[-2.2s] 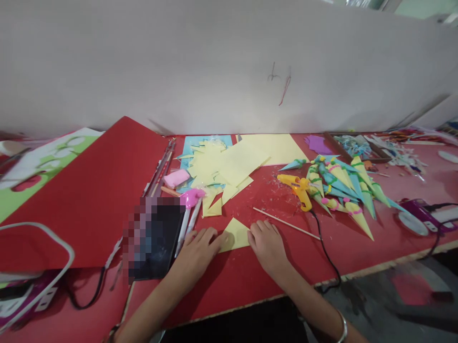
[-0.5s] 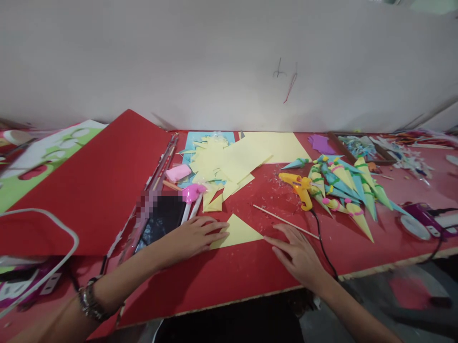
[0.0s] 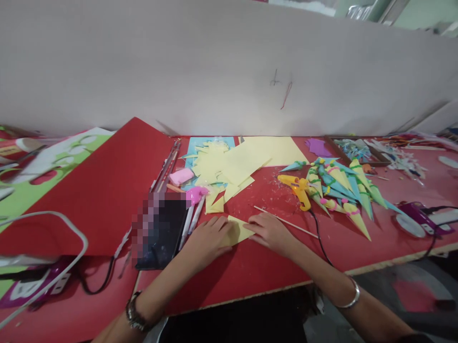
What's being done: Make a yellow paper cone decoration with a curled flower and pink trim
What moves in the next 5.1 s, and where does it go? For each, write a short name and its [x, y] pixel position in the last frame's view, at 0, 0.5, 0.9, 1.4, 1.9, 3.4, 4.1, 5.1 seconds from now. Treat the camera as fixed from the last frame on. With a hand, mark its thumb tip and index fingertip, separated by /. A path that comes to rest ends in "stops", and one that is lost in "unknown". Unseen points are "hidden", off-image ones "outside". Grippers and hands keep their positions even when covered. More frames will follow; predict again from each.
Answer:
yellow paper square with creases: [240, 231] [241, 233] [241, 228] [234, 228] [231, 223] [243, 215] [236, 207] [229, 206]
left hand: [229, 242]/[234, 227] [234, 226]/[233, 235] [210, 216]/[208, 229] [231, 218]/[224, 230] [226, 215]/[219, 227] [245, 231]/[239, 200] [237, 219]/[242, 212] unknown
right hand: [249, 236]/[243, 227] [241, 226]/[242, 231] [258, 212]/[260, 220] [245, 212]/[247, 217] [255, 206]/[255, 212] [249, 205]/[237, 206] [243, 209]/[241, 208] [248, 212]/[241, 194]

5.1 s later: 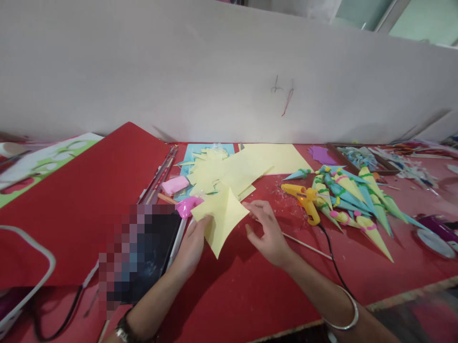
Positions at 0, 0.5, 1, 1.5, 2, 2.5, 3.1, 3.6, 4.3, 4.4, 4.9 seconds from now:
yellow paper square with creases: [227, 221] [223, 220] [228, 217] [233, 216] [233, 218] [235, 220] [232, 229] [230, 231] [229, 231] [226, 233] [231, 236]
right hand: [250, 228]/[241, 206] [248, 228]/[238, 224] [247, 220]/[248, 223] [240, 228]/[238, 230] [236, 231]/[233, 232] [237, 231]/[232, 230] [236, 240]/[225, 237] [239, 230]/[235, 229] [242, 227]/[237, 220] [241, 226]/[234, 223] [236, 232]/[237, 236]

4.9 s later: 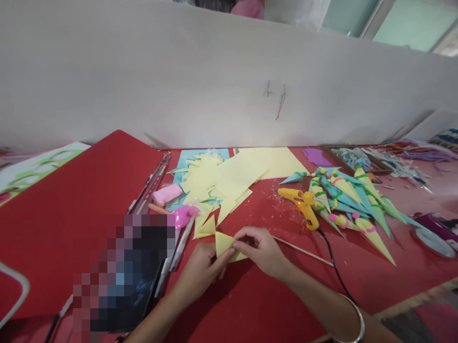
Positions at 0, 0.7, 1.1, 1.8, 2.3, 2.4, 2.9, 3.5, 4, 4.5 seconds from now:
yellow paper square with creases: [228, 247] [237, 242] [238, 243] [233, 234] [234, 237] stops
left hand: [234, 247]/[222, 275] [228, 244]/[219, 268] [227, 242]/[215, 268] [225, 237]/[223, 249] [227, 242]/[227, 246] [228, 242]/[227, 251] [228, 240]/[219, 259] [228, 239]/[220, 258] [227, 237]/[224, 256] [228, 240]/[224, 264]
right hand: [233, 243]/[233, 247] [235, 238]/[239, 246] [234, 240]/[232, 246] [238, 238]/[237, 218] [236, 238]/[235, 241] [235, 239]/[235, 242] [234, 238]/[240, 242] [232, 240]/[229, 238] [235, 235]/[240, 246] [237, 236]/[246, 247]

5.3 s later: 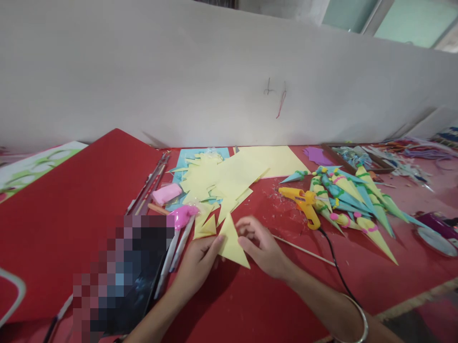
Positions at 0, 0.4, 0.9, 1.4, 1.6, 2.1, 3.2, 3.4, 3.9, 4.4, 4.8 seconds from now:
yellow paper square with creases: [233, 242] [229, 240] [238, 244] [236, 244] [233, 242] [233, 240] [241, 248] [243, 247] [240, 257] [236, 250] [233, 242]
left hand: [225, 236]/[217, 264] [221, 235]/[214, 259] [232, 244]/[224, 267] [230, 239]/[226, 272] [227, 237]/[225, 269] [233, 249]/[231, 273] [239, 260]/[237, 285] [239, 258]/[238, 275] [236, 260]/[227, 283] [233, 252]/[220, 280] [219, 237]/[216, 264]
right hand: [236, 243]/[237, 232] [238, 254]/[228, 241] [236, 239]/[240, 240] [242, 235]/[230, 236] [235, 250]/[226, 245] [235, 240]/[240, 242] [230, 255]/[239, 262] [232, 255]/[240, 263] [237, 253]/[243, 266] [239, 237]/[243, 253] [244, 228]/[242, 256]

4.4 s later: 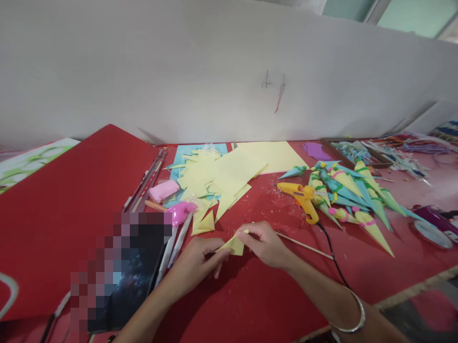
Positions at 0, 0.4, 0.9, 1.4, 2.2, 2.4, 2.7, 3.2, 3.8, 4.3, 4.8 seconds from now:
yellow paper square with creases: [234, 246] [231, 238] [228, 247] [226, 239] [227, 233] [225, 243] [227, 245] [224, 252] [221, 246] [228, 244] [224, 244]
left hand: [231, 248]/[219, 275] [217, 233]/[214, 260] [225, 240]/[221, 254] [224, 238]/[216, 259] [223, 244]/[222, 255] [223, 244]/[222, 262] [223, 241]/[217, 261] [219, 239]/[215, 258] [214, 232]/[215, 248] [219, 235]/[231, 239] [228, 244]/[231, 231]
right hand: [237, 233]/[241, 249] [242, 224]/[240, 252] [229, 240]/[230, 250] [227, 246]/[239, 259] [231, 243]/[241, 256] [233, 258]/[238, 268] [230, 262]/[245, 265] [228, 266]/[245, 267] [227, 258]/[236, 266] [227, 258]/[233, 244] [231, 243]/[235, 241]

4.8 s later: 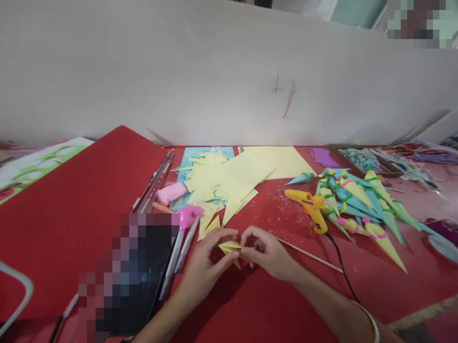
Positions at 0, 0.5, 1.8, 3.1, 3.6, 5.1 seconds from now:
yellow paper square with creases: [232, 251] [235, 247] [234, 268] [242, 228] [242, 222] [243, 240]
small folded yellow paper triangle: [213, 225] [213, 225] [213, 225] [218, 228] [211, 221] [233, 233]
left hand: [236, 251]/[239, 237] [234, 243]/[235, 263] [233, 248]/[225, 269] [217, 232]/[218, 230] [204, 222]/[208, 223] [226, 238]/[231, 230]
right hand: [240, 250]/[243, 247] [249, 234]/[251, 242] [238, 259]/[254, 271] [254, 226]/[248, 217] [251, 232]/[244, 218] [254, 228]/[251, 228]

